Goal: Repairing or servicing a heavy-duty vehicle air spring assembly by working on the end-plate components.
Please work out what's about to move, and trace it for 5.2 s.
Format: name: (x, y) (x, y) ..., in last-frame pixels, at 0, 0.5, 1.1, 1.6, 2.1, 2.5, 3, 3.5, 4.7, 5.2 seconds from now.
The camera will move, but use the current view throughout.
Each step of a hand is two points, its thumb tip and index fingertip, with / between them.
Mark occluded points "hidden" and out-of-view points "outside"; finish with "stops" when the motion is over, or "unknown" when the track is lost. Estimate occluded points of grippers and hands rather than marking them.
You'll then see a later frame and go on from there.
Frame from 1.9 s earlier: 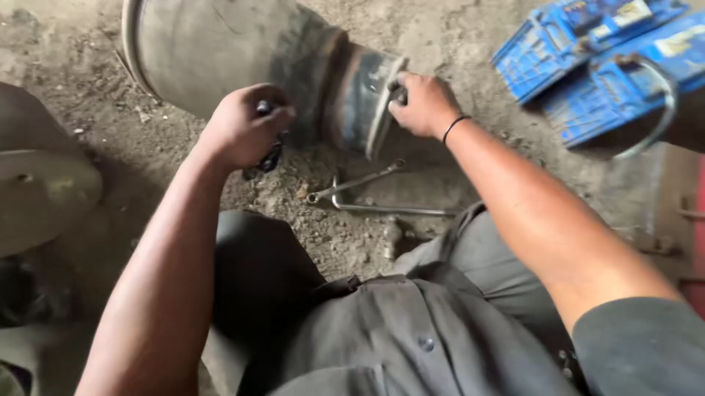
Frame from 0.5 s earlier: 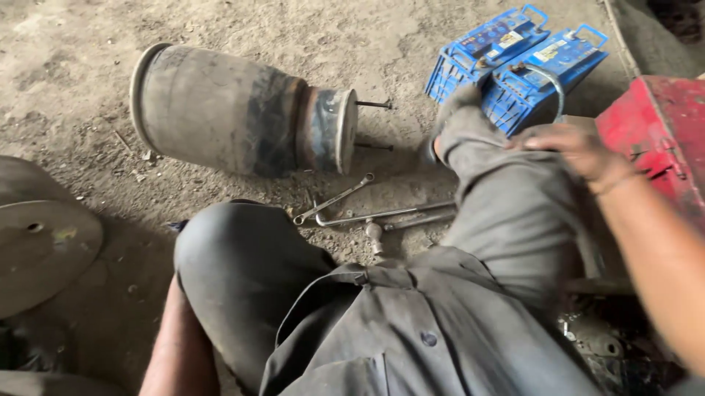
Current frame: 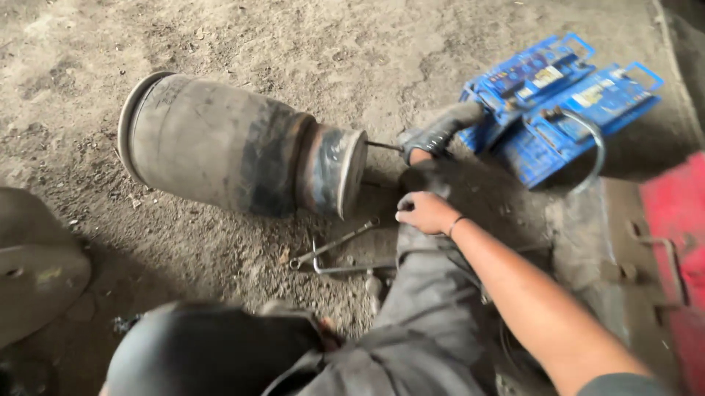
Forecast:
offset ring wrench: (334, 243) (334, 243) (347, 171) (384, 151) (378, 132) (379, 119) (392, 99) (365, 30) (344, 135) (351, 169)
large rubber air spring assembly: (237, 148) (237, 148) (253, 59) (310, 53) (310, 48) (310, 50) (296, 49) (275, 44) (257, 46) (265, 31)
small dark part with silver ends: (125, 324) (237, 215) (326, 149) (318, 152) (316, 151) (318, 152) (317, 153) (314, 156) (318, 148) (314, 154)
left hand: (127, 329)/(139, 341) (249, 213)/(250, 200) (352, 154)/(343, 128) (347, 161)/(341, 130) (347, 161)/(340, 131) (349, 161)/(341, 132) (347, 161)/(340, 132) (344, 164)/(336, 135) (349, 153)/(339, 126) (346, 162)/(336, 134)
right hand: (398, 216)/(402, 208) (374, 236)/(374, 230) (384, 253)/(385, 254) (382, 237)/(387, 250) (377, 228)/(376, 219) (374, 192)/(375, 195) (391, 201)/(392, 218) (374, 157)/(380, 165) (337, 205)/(344, 200) (347, 289)/(342, 275)

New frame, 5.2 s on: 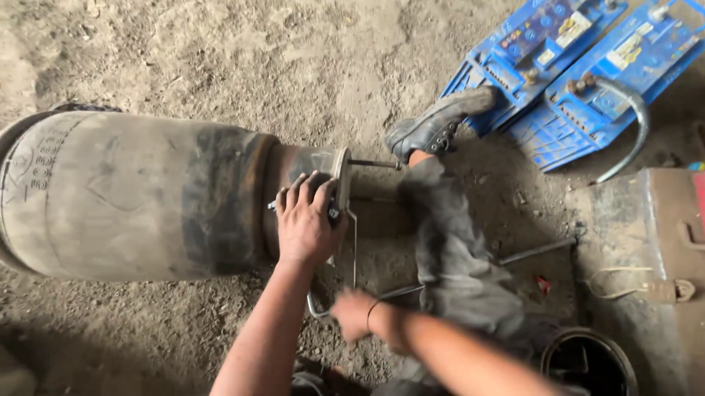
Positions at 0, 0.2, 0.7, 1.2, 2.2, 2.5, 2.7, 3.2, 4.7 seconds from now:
offset ring wrench: (355, 262) (357, 273) (397, 204) (372, 138) (377, 229) (364, 276) (357, 253) (362, 260) (375, 138)
large rubber air spring assembly: (165, 198) (169, 201) (170, 196) (176, 188) (175, 184) (179, 189) (177, 191) (171, 192) (169, 182)
right hand: (353, 344)/(347, 324) (363, 283)/(364, 280) (380, 206)/(381, 202) (356, 165)/(355, 172) (358, 220)/(359, 200) (362, 252)/(354, 248) (357, 286)/(354, 278) (363, 292)/(368, 290) (363, 130)/(362, 141)

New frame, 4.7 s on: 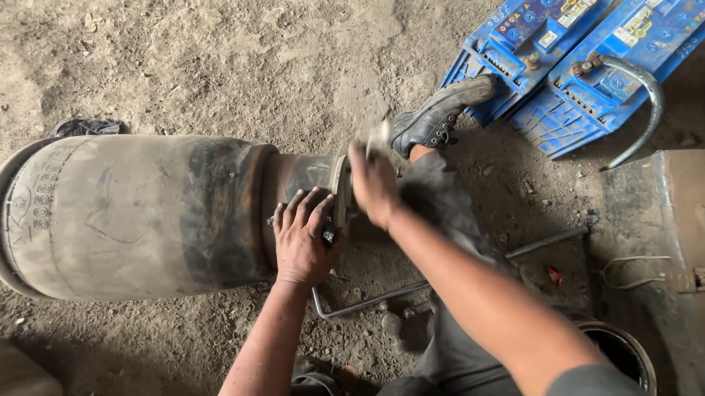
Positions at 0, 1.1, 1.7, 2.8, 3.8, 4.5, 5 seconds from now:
offset ring wrench: (372, 154) (368, 308) (395, 213) (352, 276) (365, 299) (363, 252) (359, 286)
right hand: (359, 147)/(360, 156) (353, 334)/(360, 324) (394, 147)/(399, 164) (350, 342)/(356, 338) (357, 251)/(366, 223) (342, 220)/(340, 225) (349, 248)/(351, 222)

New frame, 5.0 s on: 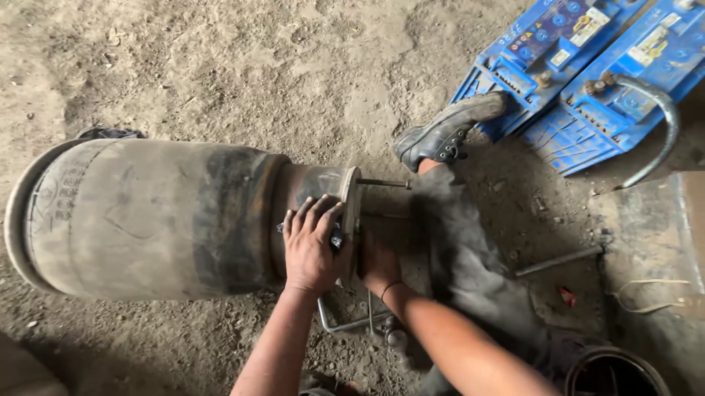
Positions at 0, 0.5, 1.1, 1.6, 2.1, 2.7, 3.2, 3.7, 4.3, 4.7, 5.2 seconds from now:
offset ring wrench: (369, 291) (371, 298) (383, 235) (365, 302) (370, 292) (358, 310) (369, 306) (361, 304) (365, 288) (366, 301) (367, 289)
small dark part with silver ends: (310, 234) (307, 234) (307, 231) (307, 232) (314, 194) (313, 201) stops
left hand: (348, 236)/(339, 203) (346, 236)/(337, 203) (349, 235)/(337, 200) (348, 236)/(326, 210) (351, 197)/(340, 178) (351, 206)/(339, 182) stops
right hand: (360, 253)/(362, 227) (378, 252)/(386, 229) (376, 224)/(380, 224) (355, 257)/(360, 242) (378, 255)/(384, 231) (356, 253)/(355, 241) (369, 252)/(370, 228) (352, 250)/(346, 238) (354, 238)/(350, 239) (360, 257)/(359, 238) (361, 244)/(355, 235)

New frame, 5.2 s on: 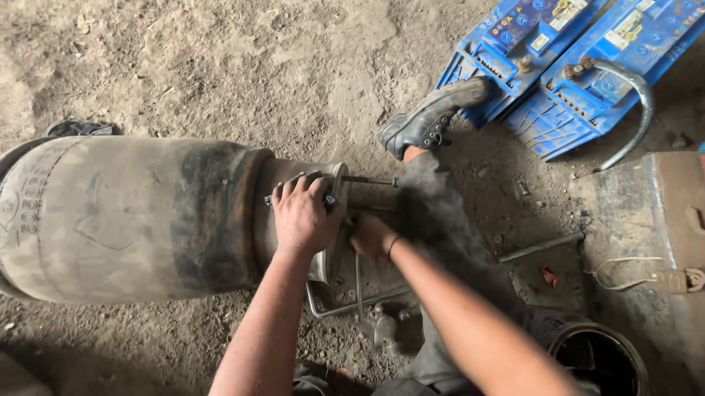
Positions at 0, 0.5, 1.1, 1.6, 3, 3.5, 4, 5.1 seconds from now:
offset ring wrench: (359, 280) (356, 292) (356, 288) (354, 302) (364, 265) (361, 294) (352, 229) (360, 288)
right hand: (352, 236)/(346, 227) (350, 248)/(348, 230) (346, 239)/(345, 235) (358, 251)/(362, 227) (350, 242)/(355, 246) (361, 256)/(365, 226) (340, 218)/(338, 224) (363, 253)/(370, 227)

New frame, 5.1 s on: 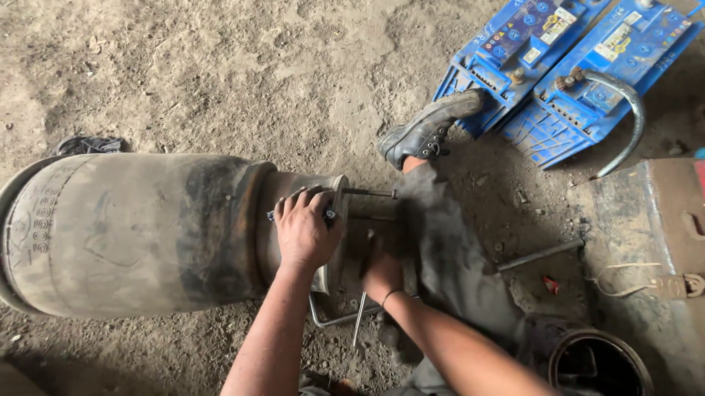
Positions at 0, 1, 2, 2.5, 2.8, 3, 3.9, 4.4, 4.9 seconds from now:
offset ring wrench: (363, 297) (365, 299) (362, 303) (368, 276) (351, 311) (356, 302) (371, 288) (366, 213) (353, 305)
right hand: (367, 262)/(373, 235) (365, 264)/(370, 233) (365, 262)/(371, 237) (345, 239)/(349, 249) (351, 262)/(350, 255) (351, 263)/(353, 241) (354, 245)/(355, 247) (353, 226)/(355, 231) (346, 268)/(350, 240)

